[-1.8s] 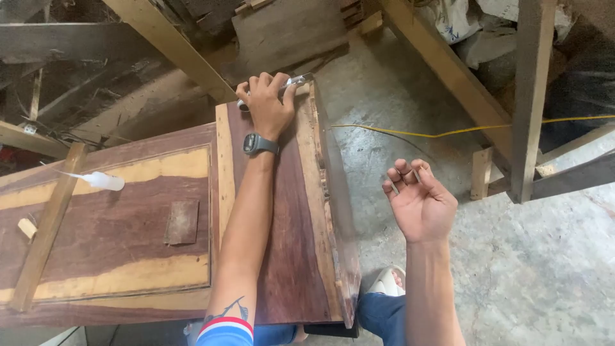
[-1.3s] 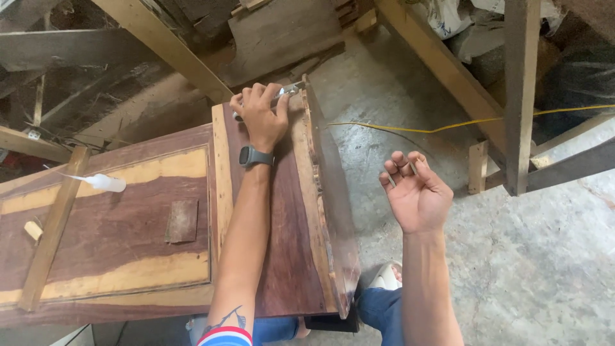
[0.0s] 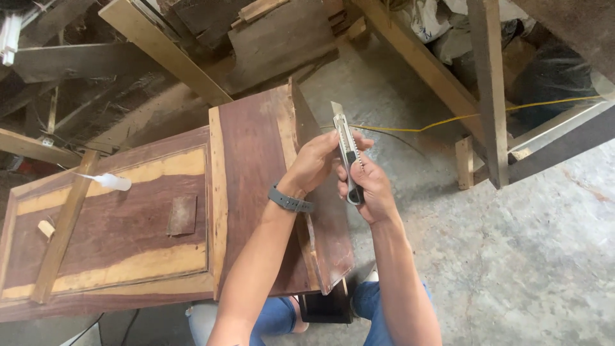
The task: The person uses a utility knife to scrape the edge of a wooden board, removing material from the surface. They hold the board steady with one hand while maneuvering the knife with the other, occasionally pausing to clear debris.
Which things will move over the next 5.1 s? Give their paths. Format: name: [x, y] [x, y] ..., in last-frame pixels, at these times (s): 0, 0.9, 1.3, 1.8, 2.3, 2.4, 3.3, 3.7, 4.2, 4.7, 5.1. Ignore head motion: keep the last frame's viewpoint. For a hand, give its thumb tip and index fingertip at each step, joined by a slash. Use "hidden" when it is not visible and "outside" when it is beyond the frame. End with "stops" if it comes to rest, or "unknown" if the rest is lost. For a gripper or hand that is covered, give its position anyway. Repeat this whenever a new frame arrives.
silver utility knife: [348, 154] [366, 147] [336, 93] [308, 64] [315, 77] [310, 72] [309, 66] [314, 61] [306, 74] [310, 67] [306, 62]
left hand: [336, 131]/[361, 136] [256, 125]/[268, 120] [232, 138]/[222, 135] [223, 139]/[221, 136] stops
right hand: [353, 160]/[341, 155] [370, 151]/[359, 142] [327, 87]/[334, 91] [305, 66]/[299, 67] [317, 82]/[304, 82] [309, 76]/[300, 71] [303, 75]/[299, 75] [313, 66]/[305, 61] [299, 83]/[305, 84] [303, 75]/[306, 74] [301, 70]/[301, 69]

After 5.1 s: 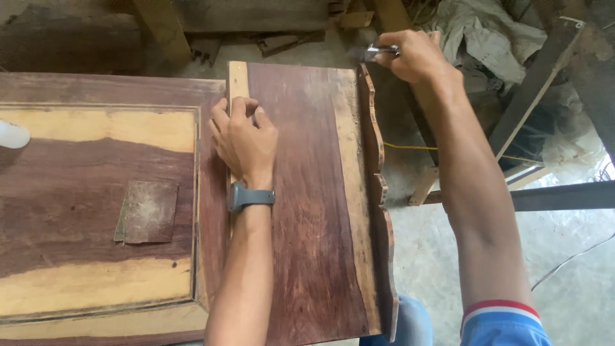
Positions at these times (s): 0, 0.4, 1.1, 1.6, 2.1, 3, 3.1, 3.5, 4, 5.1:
silver utility knife: [389, 51] [402, 71] [413, 93] [420, 104] [418, 110] [437, 168] [441, 184] [427, 165] [449, 162] [362, 192]
left hand: [258, 113]/[257, 109] [258, 114]/[257, 109] [258, 113]/[257, 109] [258, 114]/[257, 108] [257, 113]/[257, 108] outside outside outside outside [347, 206]/[362, 180]
right hand: [380, 58]/[376, 56] [392, 81]/[388, 71] [400, 100]/[394, 89] [403, 97]/[394, 94] [396, 110]/[395, 102] [414, 157]/[412, 153] [434, 176]/[413, 171] [409, 167]/[402, 161] [442, 163]/[448, 155] [446, 328]/[488, 315]

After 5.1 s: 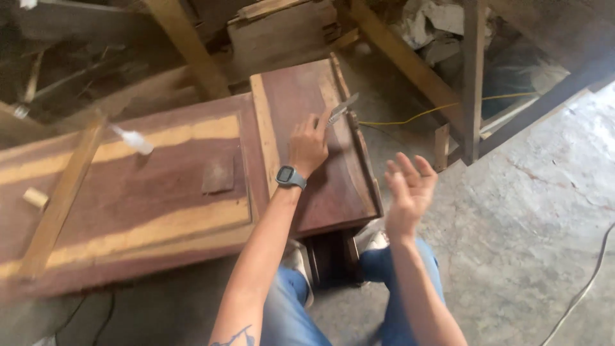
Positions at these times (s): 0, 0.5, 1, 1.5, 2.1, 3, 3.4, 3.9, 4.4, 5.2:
silver utility knife: [332, 116] [328, 121] [306, 109] [321, 113] [309, 109] [303, 103] [323, 112] [327, 122] [324, 122] [324, 110]
left hand: [326, 128]/[329, 108] [336, 120]/[332, 108] [316, 107]/[310, 105] [340, 109]/[325, 112] [328, 105]/[316, 109] [322, 97]/[310, 103] [336, 109]/[335, 97] [339, 119]/[339, 110] [339, 123]/[337, 114] [337, 110]/[336, 100]
right hand: [395, 175]/[420, 159] [395, 144]/[395, 139] [407, 148]/[406, 142] [415, 147]/[413, 141] [408, 148]/[407, 143] [406, 148]/[404, 144] stops

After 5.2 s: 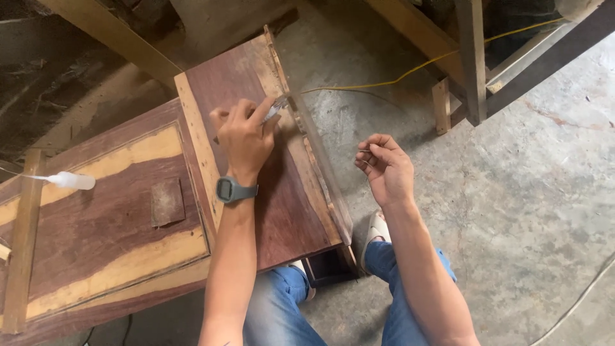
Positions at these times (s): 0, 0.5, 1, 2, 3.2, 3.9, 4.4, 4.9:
left hand: [279, 113]/[274, 100] [286, 125]/[279, 113] [284, 120]/[279, 109] [283, 117]/[278, 104] [278, 121]/[276, 109] [274, 121]/[273, 109] [277, 110]/[272, 101] [284, 123]/[274, 117]
right hand: [374, 146]/[372, 142] [375, 146]/[372, 142] [374, 145]/[373, 141] [374, 146]/[372, 142] [375, 146]/[372, 142] [341, 123]/[337, 109] [297, 88]/[292, 94] [286, 101]/[286, 105]

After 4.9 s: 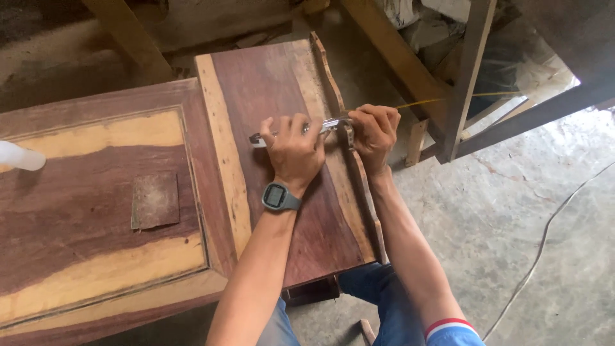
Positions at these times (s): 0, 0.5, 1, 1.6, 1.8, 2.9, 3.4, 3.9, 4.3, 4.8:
silver utility knife: [303, 130] [301, 127] [300, 131] [298, 132] [301, 134] [294, 116] [291, 100] [287, 80] [286, 70] [288, 84]
left hand: [323, 133]/[318, 126] [325, 130]/[318, 121] [326, 134]/[319, 124] [325, 131]/[318, 124] [326, 134]/[319, 126] [320, 116]/[311, 107] [313, 97]/[308, 88] [312, 76]/[307, 59] [312, 66]/[305, 52] [313, 80]/[304, 66]
right hand: [348, 112]/[347, 117] [350, 109]/[345, 113] [349, 110]/[346, 116] [348, 107]/[346, 112] [350, 111]/[349, 116] [340, 90]/[341, 98] [337, 75]/[338, 81] [333, 56]/[331, 62] [328, 45]/[331, 48] [331, 56]/[332, 63]

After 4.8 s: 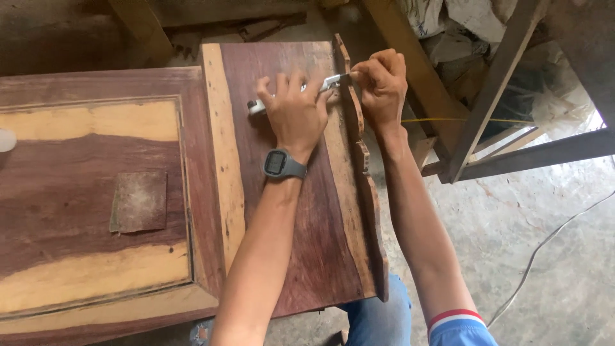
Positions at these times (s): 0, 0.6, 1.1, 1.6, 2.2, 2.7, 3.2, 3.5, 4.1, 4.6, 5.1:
silver utility knife: [302, 90] [305, 120] [301, 78] [307, 96] [313, 137] [304, 82] [310, 106] [312, 132] [304, 75] [310, 104] [316, 145]
left hand: [330, 89]/[323, 73] [333, 121]/[326, 111] [328, 78]/[325, 61] [333, 95]/[326, 88] [344, 138]/[334, 131] [328, 81]/[326, 65] [335, 103]/[327, 102] [342, 134]/[332, 125] [328, 73]/[324, 59] [337, 103]/[329, 99] [345, 148]/[336, 135]
right hand: [355, 66]/[354, 75] [355, 98]/[360, 104] [356, 57]/[353, 62] [362, 72]/[360, 82] [367, 112]/[369, 122] [355, 58]/[358, 68] [363, 77]/[364, 91] [366, 108]/[370, 118] [362, 57]/[360, 64] [370, 84]/[367, 94] [367, 125]/[372, 133]

